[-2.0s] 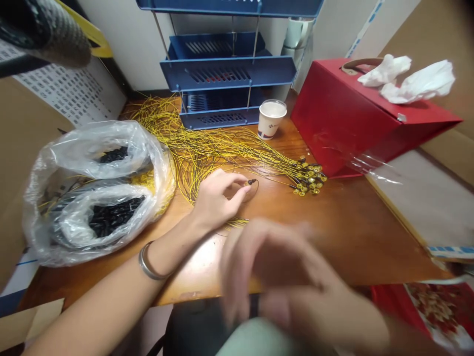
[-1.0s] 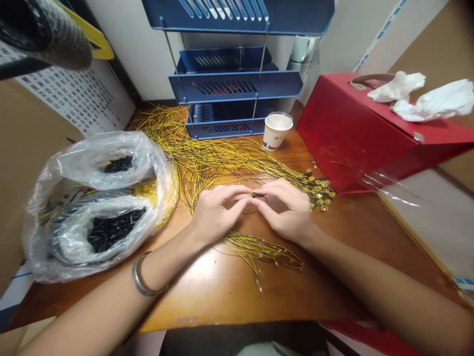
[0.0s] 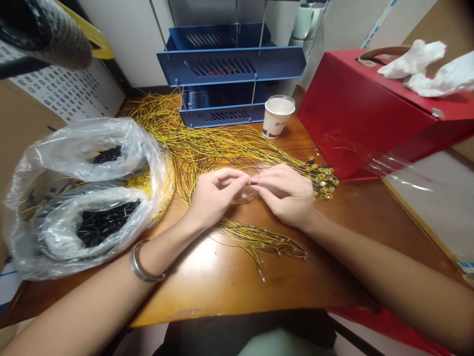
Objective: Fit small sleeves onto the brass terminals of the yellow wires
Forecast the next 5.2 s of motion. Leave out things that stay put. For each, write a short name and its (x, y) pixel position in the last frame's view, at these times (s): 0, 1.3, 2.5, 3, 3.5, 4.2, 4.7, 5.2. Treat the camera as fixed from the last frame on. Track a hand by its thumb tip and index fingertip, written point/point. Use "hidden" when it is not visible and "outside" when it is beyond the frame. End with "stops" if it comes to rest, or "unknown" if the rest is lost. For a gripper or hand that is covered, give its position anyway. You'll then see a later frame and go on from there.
yellow wire with brass terminal and black sleeve: (251, 183) (257, 187) (255, 190) (255, 189) (254, 191) (256, 188) stops
left hand: (255, 180)/(250, 181) (257, 185)/(260, 192) (255, 190)/(261, 192) (255, 188)/(261, 189) (253, 190)/(260, 190) (253, 189)/(254, 185) (254, 191)/(255, 190) (256, 194)/(257, 185)
right hand: (256, 186)/(250, 186) (257, 190)/(250, 182) (256, 192)/(256, 193) (256, 192)/(255, 191) (255, 193)/(254, 191) (257, 195)/(256, 172) (259, 194)/(255, 169) (265, 188)/(260, 166)

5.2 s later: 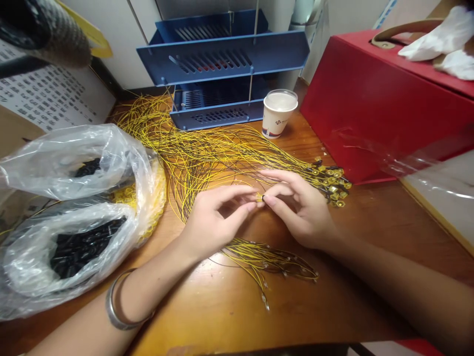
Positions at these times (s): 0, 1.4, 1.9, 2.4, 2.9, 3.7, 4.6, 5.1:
yellow wire with brass terminal and black sleeve: (261, 198) (255, 203) (256, 203) (257, 201) (256, 203) (257, 209) (266, 202) (264, 204)
left hand: (257, 205)/(258, 194) (253, 201)/(252, 208) (255, 204)/(256, 211) (255, 199)/(253, 206) (255, 201)/(254, 208) (256, 207)/(248, 227) (254, 205)/(256, 198) (256, 210)/(258, 204)
right hand: (267, 198)/(260, 173) (257, 207)/(255, 205) (259, 204)/(255, 203) (260, 203)/(258, 204) (256, 209)/(257, 206) (259, 209)/(256, 212) (264, 205)/(261, 207) (263, 208)/(261, 210)

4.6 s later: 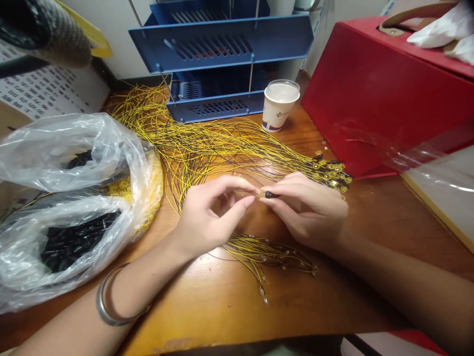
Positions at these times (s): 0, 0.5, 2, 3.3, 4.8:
yellow wire with brass terminal and black sleeve: (266, 195) (264, 197) (259, 199) (258, 200) (259, 204)
left hand: (254, 198)/(255, 191) (255, 203)/(258, 197) (255, 205)/(250, 201) (255, 206)/(249, 203) (258, 209)/(250, 209)
right hand: (264, 198)/(261, 200) (263, 201)/(260, 203) (262, 204)/(253, 202) (263, 204)/(253, 203) (264, 208)/(255, 208)

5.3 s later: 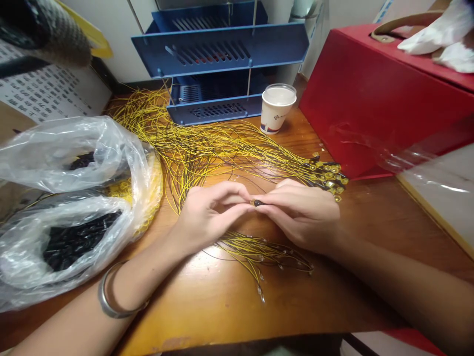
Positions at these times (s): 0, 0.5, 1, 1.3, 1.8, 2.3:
left hand: (252, 208)/(249, 203) (253, 207)/(246, 209) (253, 208)/(251, 212) (255, 209)/(253, 204) (257, 212)/(252, 208) (263, 215)/(252, 213)

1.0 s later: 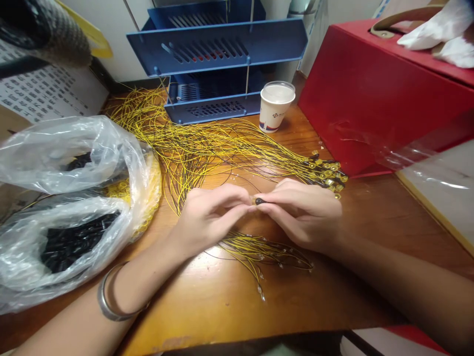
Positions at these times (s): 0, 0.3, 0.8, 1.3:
left hand: (252, 208)/(250, 211) (254, 208)/(252, 203) (256, 211)/(251, 207) (263, 214)/(251, 212)

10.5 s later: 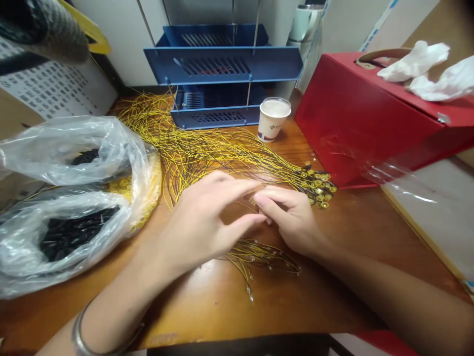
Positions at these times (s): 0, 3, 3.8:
yellow wire with brass terminal and black sleeve: (256, 200) (254, 191) (250, 188)
left hand: (262, 213)/(264, 184) (249, 194)/(256, 183) (247, 192)/(248, 184)

